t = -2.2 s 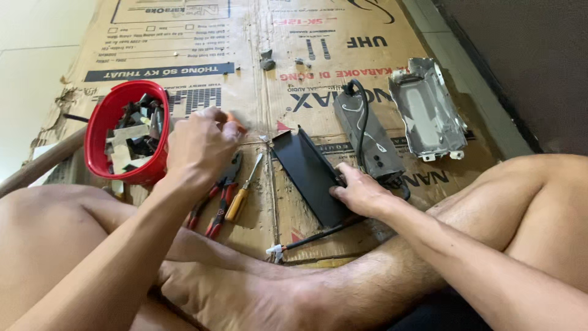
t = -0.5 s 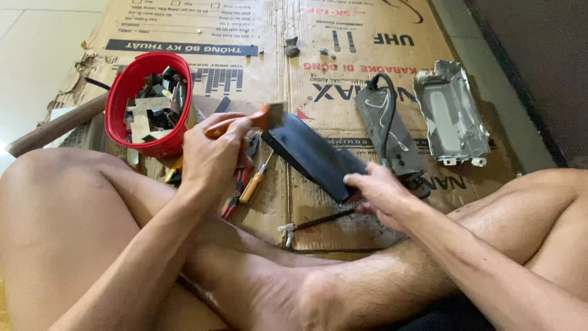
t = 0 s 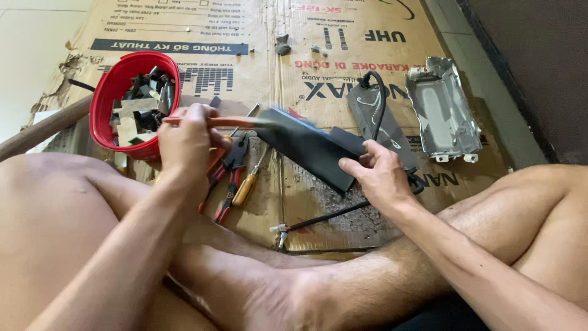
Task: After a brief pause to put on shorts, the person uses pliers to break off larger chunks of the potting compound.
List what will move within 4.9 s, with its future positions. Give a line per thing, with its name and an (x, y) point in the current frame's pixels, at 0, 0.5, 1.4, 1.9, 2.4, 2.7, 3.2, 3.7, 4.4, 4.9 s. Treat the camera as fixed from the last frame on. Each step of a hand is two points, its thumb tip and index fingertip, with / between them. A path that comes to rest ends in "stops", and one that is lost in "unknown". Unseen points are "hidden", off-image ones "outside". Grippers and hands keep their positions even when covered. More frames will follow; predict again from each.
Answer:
orange-handled paintbrush: (234, 121) (297, 134) (235, 116) (228, 93) (251, 121) (237, 127) (285, 149) (227, 126) (223, 127) (230, 128)
black plastic insulating cover: (311, 150) (308, 129) (318, 129) (318, 132) (308, 154) (303, 153) (308, 144) (303, 144) (420, 39) (462, 73)
left hand: (216, 110)/(223, 111) (257, 117)/(270, 127) (211, 108)/(227, 114) (196, 103)/(213, 105) (231, 107)/(236, 104) (227, 117)/(236, 125) (244, 127)/(259, 135) (221, 120)/(223, 116) (198, 121)/(207, 127) (206, 121)/(211, 128)
right hand: (340, 165)/(350, 159) (352, 152)/(354, 157) (363, 141)/(360, 150) (365, 147)/(364, 149) (349, 163)/(358, 148) (350, 172)/(347, 161) (349, 159)/(337, 160) (344, 160)/(339, 166) (436, 77)/(450, 86) (484, 108)/(480, 121)

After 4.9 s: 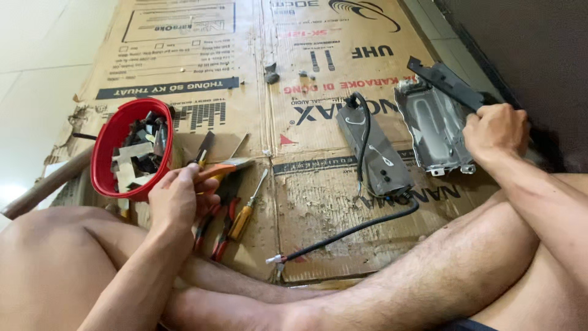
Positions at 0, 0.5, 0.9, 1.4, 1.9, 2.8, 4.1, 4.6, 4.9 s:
orange-handled paintbrush: (219, 169) (231, 162) (229, 171) (231, 162) (208, 176) stops
black plastic insulating cover: (448, 85) (470, 97) (455, 88) (455, 72) stops
gray potted power supply with cables: (372, 149) (372, 149) (372, 149) (372, 149) (358, 142) (342, 188) (347, 195) stops
flat screwdriver with amber handle: (248, 208) (248, 208) (248, 208) (248, 208) (255, 193) (256, 202) hidden hidden (287, 205)
left hand: (195, 166)/(201, 171) (214, 168)/(220, 165) (222, 172)/(229, 170) (238, 181)/(232, 165) (256, 226)/(247, 207) (261, 209)/(248, 213) (274, 203)/(282, 202) (289, 193)/(291, 197) (282, 236)/(288, 210)
right hand: (476, 117)/(474, 130) (466, 125)/(471, 131) (471, 113)/(478, 128) (389, 120)/(409, 110) (366, 173)/(375, 144) (301, 196)/(312, 164) (310, 212)/(317, 173) (309, 215)/(315, 175) (312, 211)/(317, 172)

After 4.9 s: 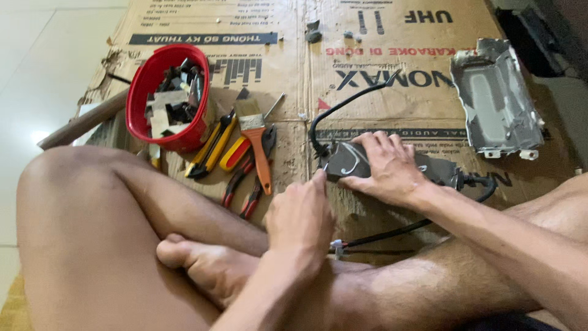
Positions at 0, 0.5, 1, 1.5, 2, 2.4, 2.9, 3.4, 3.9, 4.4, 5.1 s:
flat screwdriver with amber handle: (323, 173) (308, 170) (312, 171) (302, 171) (302, 173) (299, 168) (300, 168) (287, 156) (279, 159) (309, 176) (320, 178)
left hand: (317, 204)/(322, 179) (303, 177)/(312, 170) (297, 179)/(309, 175) (293, 187)/(303, 188) (297, 175)/(306, 169) (296, 174)/(301, 174) (299, 175)/(302, 175) (289, 163)/(293, 161) (281, 165)/(288, 165) (303, 176)/(318, 178) (327, 180)/(324, 185)
right hand: (345, 184)/(354, 143) (339, 186)/(352, 143) (328, 176)/(354, 145) (328, 171)/(356, 147) (316, 167)/(337, 142) (328, 168)/(341, 145) (317, 166)/(344, 145) (334, 153)/(341, 145) (308, 115)/(320, 111) (337, 181)/(355, 144) (346, 184)/(355, 146)

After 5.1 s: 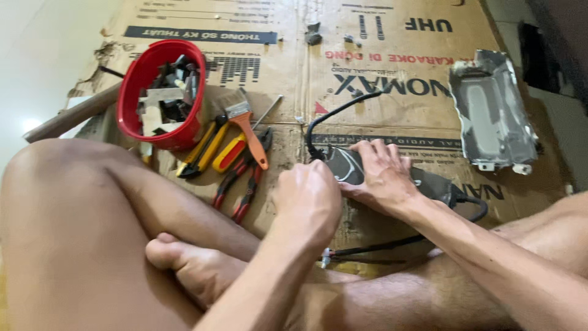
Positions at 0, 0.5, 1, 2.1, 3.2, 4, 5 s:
flat screwdriver with amber handle: (314, 180) (321, 182) (304, 176) (281, 152) hidden hidden hidden
left hand: (321, 184)/(318, 188) (329, 189)/(322, 178) (304, 184)/(309, 180) (284, 165)/(289, 164) (308, 184)/(321, 182) (342, 172)/(335, 175) (322, 175)/(317, 180)
right hand: (340, 188)/(351, 150) (339, 186)/(354, 148) (326, 185)/(351, 147) (303, 159)/(295, 159) (331, 187)/(352, 155) (343, 191)/(351, 159) (332, 186)/(349, 158)

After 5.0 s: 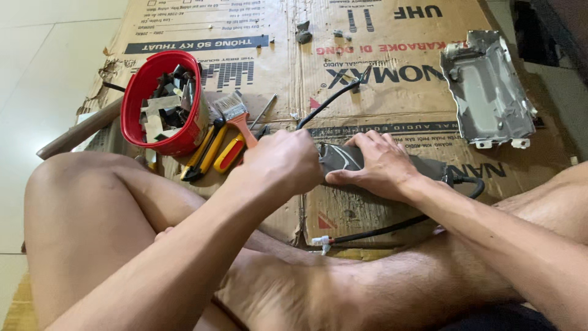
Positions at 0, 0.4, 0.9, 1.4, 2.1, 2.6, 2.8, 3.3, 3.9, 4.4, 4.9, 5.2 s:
gray potted power supply with cables: (384, 167) (385, 167) (385, 170) (381, 177) (384, 177) (383, 180) (383, 180) (386, 170) stops
left hand: (317, 165)/(313, 172) (329, 165)/(322, 174) (318, 182)/(321, 171) (317, 180)/(321, 172) (315, 179)/(320, 171) (319, 181)/(322, 171) (319, 183)/(324, 171) (318, 177)/(320, 173) (331, 177)/(329, 168) (314, 164)/(328, 161) (318, 160)/(326, 158) (329, 171)/(330, 163)
right hand: (330, 178)/(346, 149) (337, 180)/(349, 148) (328, 169)/(343, 144) (321, 154)/(324, 150) (320, 141)/(329, 145) (361, 82)/(376, 69) (336, 145)/(353, 133) (339, 182)/(352, 147) (343, 184)/(353, 148) (330, 185)/(352, 147) (333, 183)/(352, 148) (351, 183)/(355, 149)

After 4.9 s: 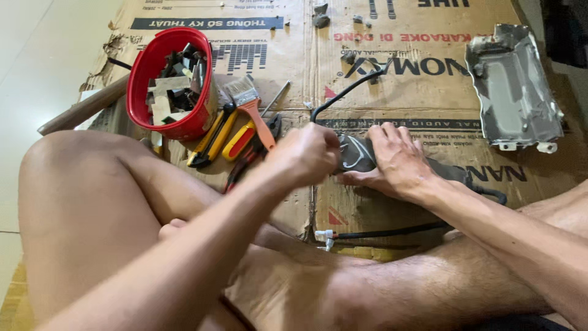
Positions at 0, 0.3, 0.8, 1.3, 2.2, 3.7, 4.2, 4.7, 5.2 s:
gray potted power supply with cables: (402, 163) (402, 165) (399, 177) (399, 181) (405, 165) (400, 178) (400, 178) (401, 165) (400, 163)
flat screwdriver with amber handle: hidden hidden (336, 156) (329, 173) hidden (331, 170) stops
left hand: (335, 153)/(342, 152) (346, 166)/(346, 157) (339, 164)/(340, 158) (333, 181)/(337, 171) (343, 149)/(331, 162) (335, 179)/(335, 170) (327, 179)/(329, 169) (332, 153)/(325, 165) (323, 205)/(324, 193)
right hand: (346, 178)/(368, 143) (364, 179)/(370, 143) (343, 151)/(353, 125) (337, 132)/(341, 129) (356, 177)/(360, 140) (356, 102)/(356, 120) (381, 83)/(382, 91) (345, 169)/(360, 136) (339, 170)/(359, 137)

